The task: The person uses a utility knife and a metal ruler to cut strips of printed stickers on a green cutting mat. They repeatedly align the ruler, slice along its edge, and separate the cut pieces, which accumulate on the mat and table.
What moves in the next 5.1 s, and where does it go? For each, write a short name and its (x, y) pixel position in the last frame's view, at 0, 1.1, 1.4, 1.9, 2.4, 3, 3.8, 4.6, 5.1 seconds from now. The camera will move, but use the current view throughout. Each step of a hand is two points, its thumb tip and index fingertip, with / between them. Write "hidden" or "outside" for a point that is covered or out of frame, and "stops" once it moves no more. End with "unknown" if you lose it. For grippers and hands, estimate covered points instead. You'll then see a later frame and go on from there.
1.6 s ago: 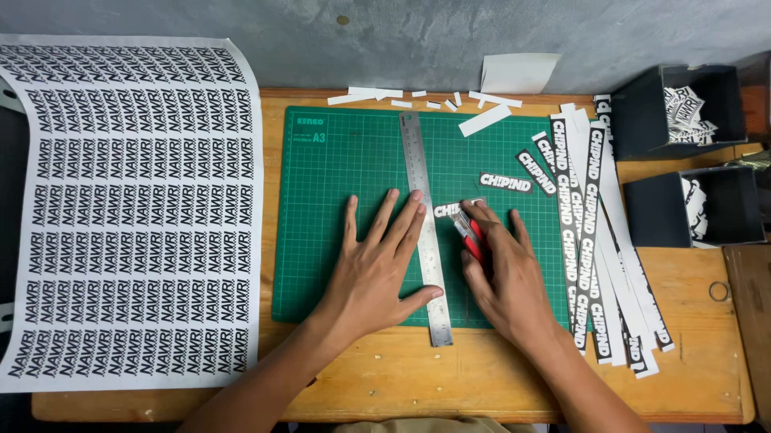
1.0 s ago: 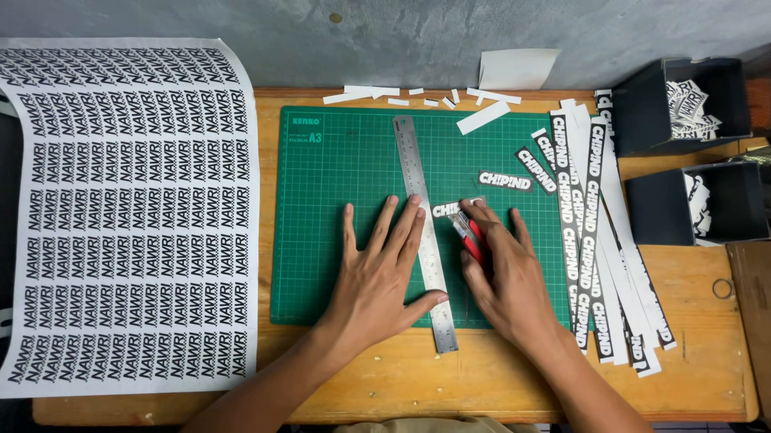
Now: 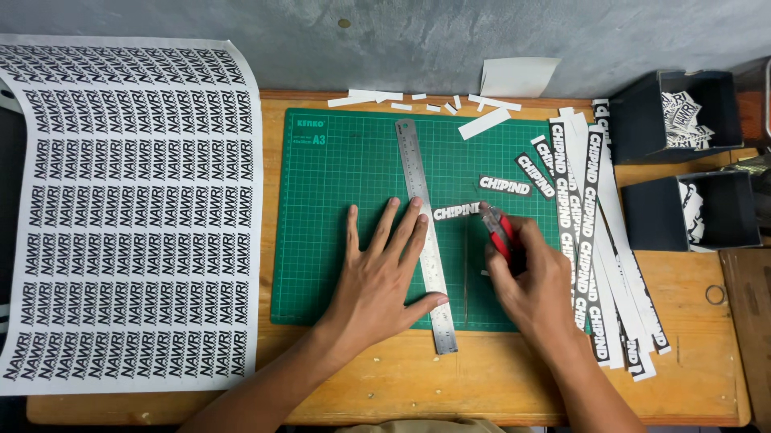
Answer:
red utility knife: (500, 233) (536, 219) (547, 215) (473, 230) (447, 241) (451, 249) (439, 237) (491, 245) (519, 226)
small CHIPIND sticker: (458, 210) (458, 210) (458, 210) (458, 210) (458, 210) (458, 210) (458, 210) (458, 210) (503, 186)
left hand: (450, 300)/(426, 221) (450, 304)/(427, 224) (451, 307)/(427, 224) (446, 308)/(424, 224) (440, 310)/(424, 227) (442, 309)/(424, 229) (436, 308)/(423, 231) (444, 304)/(439, 222) (463, 306)/(458, 219)
right hand: (494, 250)/(499, 236) (507, 230)/(521, 211) (521, 222)/(536, 201) (471, 259)/(482, 210) (449, 262)/(447, 217) (455, 274)/(453, 232) (447, 261)/(442, 216) (496, 267)/(496, 211) (515, 244)/(520, 198)

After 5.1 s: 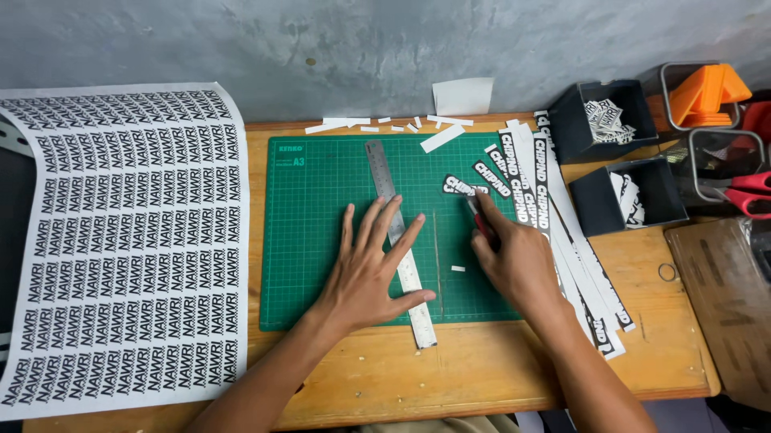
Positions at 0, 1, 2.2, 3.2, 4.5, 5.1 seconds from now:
red utility knife: (482, 221) (487, 234) (545, 209) (692, 233) (569, 215) (533, 206)
small CHIPIND sticker: (464, 188) (453, 199) (515, 182) hidden hidden hidden
small CHIPIND sticker: (460, 190) (441, 196) (496, 178) hidden hidden hidden
small CHIPIND sticker: (492, 179) (459, 217) (512, 202) (650, 205) hidden hidden
left hand: (437, 294)/(424, 215) (465, 263)/(451, 207) (502, 252)/(521, 196) (655, 232)/(661, 190) (510, 241)/(529, 240) (513, 293)/(522, 268)
right hand: (480, 237)/(481, 197) (484, 246)/(473, 214) (540, 222)/(537, 196) (691, 240)/(691, 227) (560, 234)/(567, 216) (532, 230)/(550, 190)

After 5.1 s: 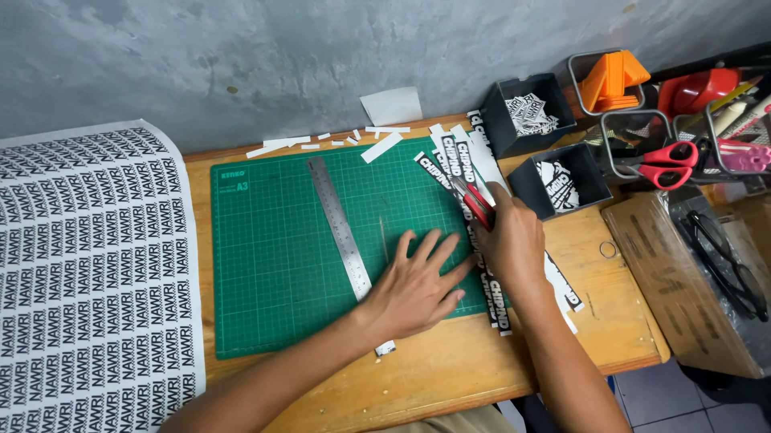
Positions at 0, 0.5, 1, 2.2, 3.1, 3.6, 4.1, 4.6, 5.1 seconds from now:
metal ruler: (351, 255) (351, 255) (348, 259) (345, 259) (346, 258) (354, 255) (355, 256) (356, 251) (362, 243)
red utility knife: (476, 204) (482, 195) (446, 217) (434, 233) (388, 227) (388, 226) (380, 225) stops
long CHIPIND sticker strip: (464, 202) (464, 201) (436, 221) (379, 249) (312, 255) (293, 257) (285, 269) (280, 270) (279, 270)
left hand: (462, 292)/(470, 265) (461, 290)/(472, 262) (349, 282)/(345, 247) (341, 293)/(309, 245) (369, 303)/(345, 245) (381, 296)/(363, 238) (364, 298)/(353, 242) (372, 291)/(355, 236) (378, 284)/(361, 230)
right hand: (478, 227)/(490, 187) (478, 219)/(485, 184) (448, 240)/(445, 219) (441, 257)/(440, 243) (391, 250)/(385, 222) (388, 249)/(383, 219) (379, 243)/(375, 215) stops

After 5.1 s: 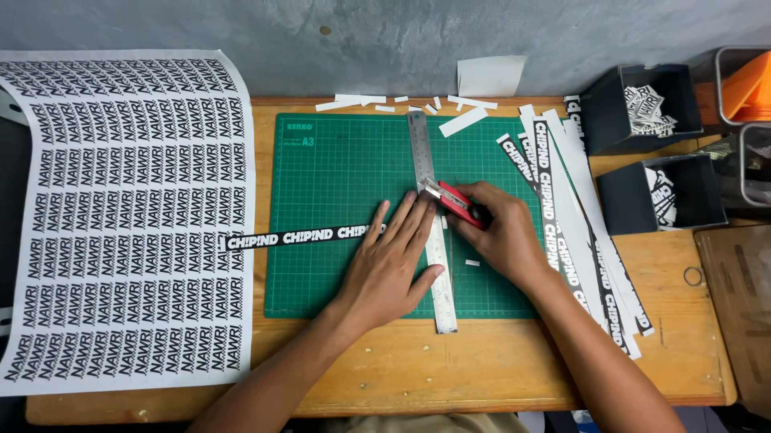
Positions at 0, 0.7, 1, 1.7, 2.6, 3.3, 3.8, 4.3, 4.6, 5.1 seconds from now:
red utility knife: (455, 202) (462, 200) (466, 196) (471, 193) (473, 239) (452, 249) (473, 247) (483, 233) (475, 206) (471, 190)
tiny white paper scrap: hidden hidden hidden hidden hidden (443, 222) (447, 222) (502, 168) stops
left hand: (442, 268)/(434, 207) (440, 266)/(437, 205) (440, 265)/(438, 203) (447, 272)/(439, 203) (452, 277)/(439, 229) (441, 273)/(437, 235) (443, 281)/(434, 236) (451, 292)/(423, 209) (451, 285)/(423, 205) (451, 284)/(436, 209)
right hand: (449, 221)/(451, 193) (452, 222)/(455, 193) (454, 218)/(459, 191) (453, 213)/(457, 188) (476, 268)/(483, 217) (454, 283)/(459, 235) (475, 278)/(475, 228) (484, 267)/(490, 216) (476, 233)/(480, 187) (445, 227)/(481, 172)

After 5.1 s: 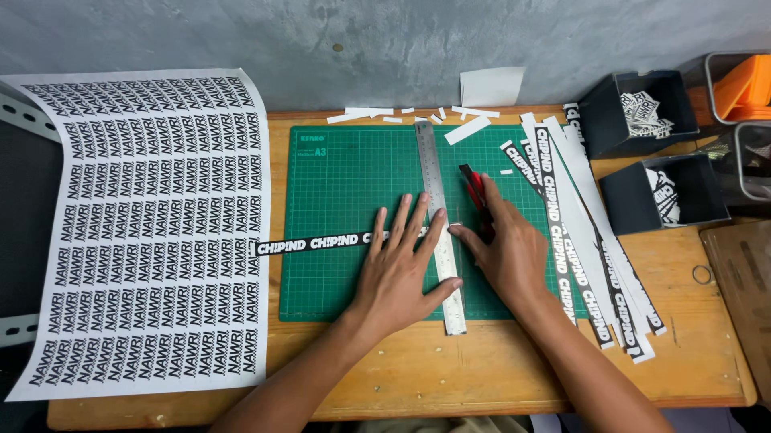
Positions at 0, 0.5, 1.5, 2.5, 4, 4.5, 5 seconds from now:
metal ruler: (440, 227) (395, 229) (403, 225) (412, 219) stops
red utility knife: (476, 192) (477, 196) (478, 190) (477, 187) (487, 184) (498, 176) (455, 224)
left hand: (460, 284)/(443, 211) (420, 283)/(400, 214) (437, 283)/(406, 205) (436, 280)/(409, 201) (437, 281)/(411, 200) (439, 281)/(413, 220) (437, 282)/(415, 235)
right hand: (453, 229)/(485, 176) (453, 230)/(486, 177) (456, 224)/(488, 172) (458, 222)/(486, 173) (481, 209)/(496, 170) (489, 201)/(505, 166) (460, 248)/(460, 207)

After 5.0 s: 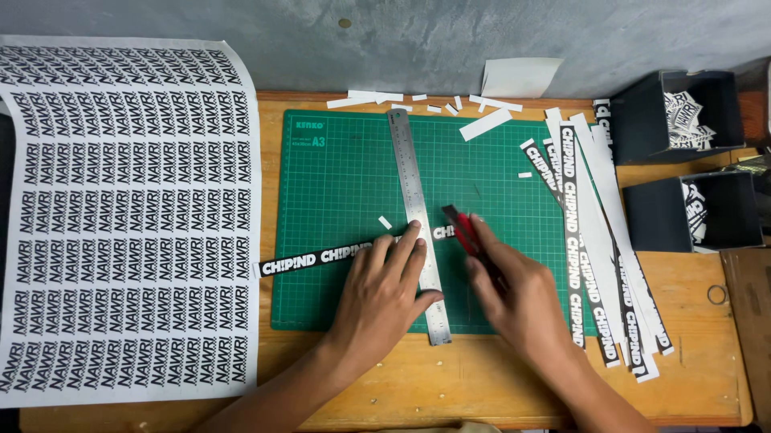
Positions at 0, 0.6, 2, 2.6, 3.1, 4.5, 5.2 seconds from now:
red utility knife: (467, 236) (443, 254) (481, 214) (474, 221) (466, 224) (467, 234) (514, 201)
long CHIPIND sticker strip: (370, 248) (370, 248) (345, 255) (374, 247) (398, 252) stops
left hand: (442, 294)/(422, 244) (438, 296)/(422, 250) (443, 297)/(388, 227) (457, 306)/(401, 233) (472, 317)/(417, 236) (446, 303)/(428, 227) (448, 304)/(427, 226)
right hand: (471, 264)/(474, 217) (447, 286)/(449, 235) (490, 242)/(490, 199) (475, 254)/(483, 209) (467, 252)/(476, 220) (469, 267)/(474, 239) (496, 225)/(512, 200)

